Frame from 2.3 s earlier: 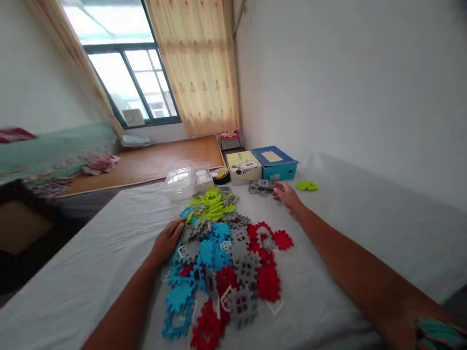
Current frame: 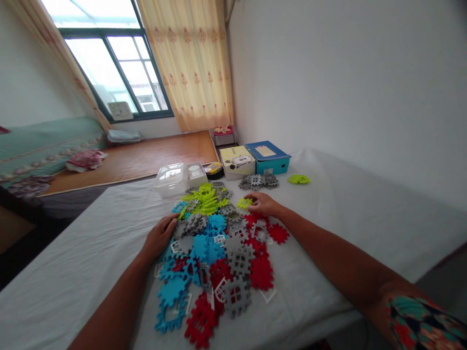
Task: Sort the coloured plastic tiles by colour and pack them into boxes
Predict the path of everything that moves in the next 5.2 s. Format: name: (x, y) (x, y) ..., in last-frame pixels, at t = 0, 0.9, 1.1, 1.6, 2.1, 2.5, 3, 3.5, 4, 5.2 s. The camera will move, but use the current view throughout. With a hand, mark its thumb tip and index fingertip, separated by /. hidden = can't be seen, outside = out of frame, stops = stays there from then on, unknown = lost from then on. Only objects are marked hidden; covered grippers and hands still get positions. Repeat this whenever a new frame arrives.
lime green tile: (244, 203) (299, 178) (299, 178) (299, 178) (299, 178) (299, 178) (299, 178) hidden hidden hidden
red frame tile: hidden (259, 209) (266, 206) (266, 204) (273, 205) (275, 200) (294, 198) (314, 195) (338, 193) (338, 193)
solid red tile: (278, 233) (278, 233) (278, 233) (278, 233) (278, 233) (278, 233) (278, 233) (318, 186) (330, 186) (330, 186)
right hand: (246, 209)/(243, 200) (263, 215)/(253, 204) (264, 205)/(262, 202) (264, 199)/(265, 199) (268, 199)/(268, 201) (271, 196)/(270, 197) (298, 192)/(297, 186) (310, 195)/(306, 184) (294, 197)/(291, 187) (263, 213)/(253, 204)

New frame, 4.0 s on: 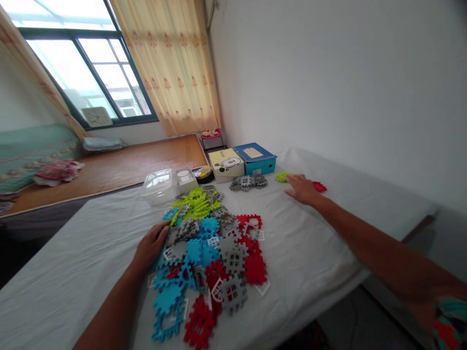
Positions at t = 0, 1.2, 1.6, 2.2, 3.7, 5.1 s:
solid red tile: hidden (240, 217) (258, 198) (309, 183) hidden hidden
right hand: (282, 195)/(279, 186) (254, 212)/(244, 204) (263, 204)/(261, 195) (281, 187)/(277, 181) (241, 222)/(235, 212) (228, 211)/(223, 210)

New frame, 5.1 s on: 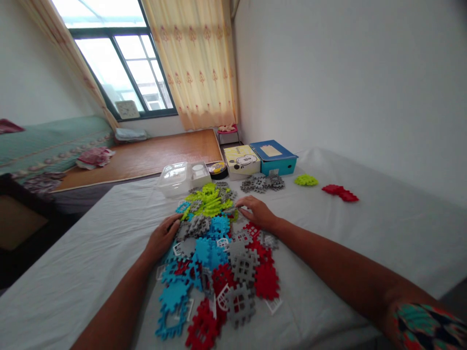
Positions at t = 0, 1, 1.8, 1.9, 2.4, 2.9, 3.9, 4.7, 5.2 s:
heap of mixed coloured tiles: (216, 255) (216, 255) (213, 234) (213, 232) (212, 235) (211, 229) (202, 225) stops
red tile: hidden hidden hidden hidden hidden hidden (238, 214) (243, 212) (305, 176)
left hand: (180, 222)/(184, 216) (190, 224)/(196, 214) (216, 230)/(222, 220) (207, 213)/(213, 207) outside (208, 225)/(223, 218) (159, 214)/(165, 214) stops
right hand: (240, 212)/(235, 209) (242, 216)/(236, 209) (272, 235)/(253, 206) (275, 243)/(251, 208) (242, 223)/(234, 205) (243, 224)/(235, 210) (252, 210)/(242, 205) (251, 218)/(247, 207) (302, 180)/(308, 175)

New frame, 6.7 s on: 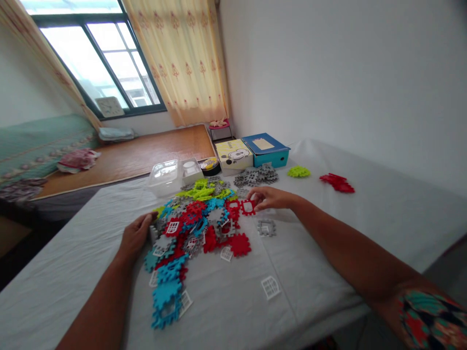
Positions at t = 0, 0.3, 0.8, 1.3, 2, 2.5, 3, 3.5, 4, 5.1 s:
red frame tile: (248, 207) (276, 176) (252, 219) (252, 219) (252, 219) (252, 219) (253, 220) (344, 181) (343, 177) hidden
red frame tile: (233, 205) (233, 205) (233, 205) (244, 208) (247, 206) (345, 177) (342, 182) hidden hidden hidden
right hand: (256, 212)/(250, 201) (279, 173)/(279, 173) (247, 204)/(243, 200) (249, 215)/(243, 205) (252, 214)/(252, 208) (340, 170)/(341, 163) (249, 224)/(248, 211) (336, 184)/(345, 174) (327, 180)/(324, 175) (234, 218)/(224, 207)

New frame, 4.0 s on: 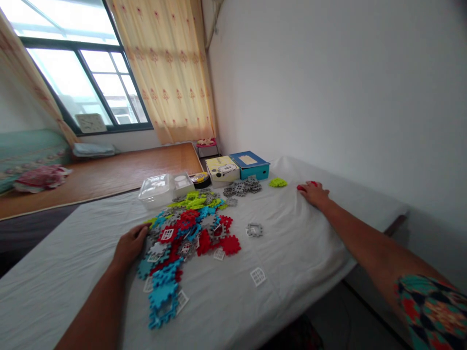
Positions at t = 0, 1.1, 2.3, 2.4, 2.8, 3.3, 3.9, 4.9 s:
blue frame tile: hidden (208, 212) (265, 181) (266, 181) (265, 183) (269, 182) (278, 206) (278, 206)
lime green tile: hidden hidden hidden hidden hidden hidden (213, 202) (278, 205)
right hand: (299, 189)/(298, 185) (225, 222)/(216, 213) (269, 181)/(269, 173) (273, 181)/(275, 173) (267, 188)/(264, 185) (270, 185)/(268, 181) (217, 209)/(216, 200) (277, 212)/(274, 200)

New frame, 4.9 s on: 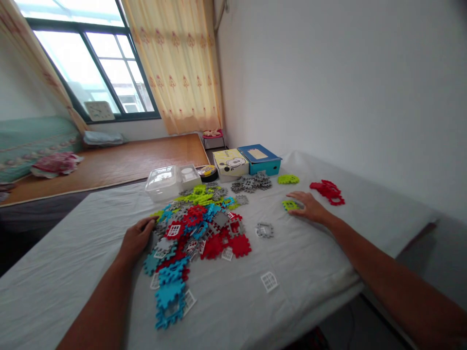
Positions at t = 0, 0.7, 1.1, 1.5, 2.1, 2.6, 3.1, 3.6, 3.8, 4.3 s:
lime green tile: (291, 204) (298, 201) (298, 201) (298, 201) (298, 201) (300, 198) (285, 179) stops
blue frame tile: hidden (228, 200) (236, 200) (293, 188) (294, 186) (292, 203) stops
grey tile: hidden hidden hidden hidden hidden hidden (222, 219) (222, 219) (223, 216) (255, 179)
left hand: (155, 222)/(158, 218) (155, 222)/(159, 219) (128, 225)/(130, 219) (156, 223)/(160, 218) stops
right hand: (289, 211)/(286, 198) (231, 207)/(228, 199) (238, 198)/(237, 192) (296, 190)/(294, 186) (293, 191)/(293, 186) (301, 205)/(294, 193) (281, 171)/(284, 162) (257, 207)/(252, 203) (224, 217)/(217, 208) (246, 185)/(244, 182)

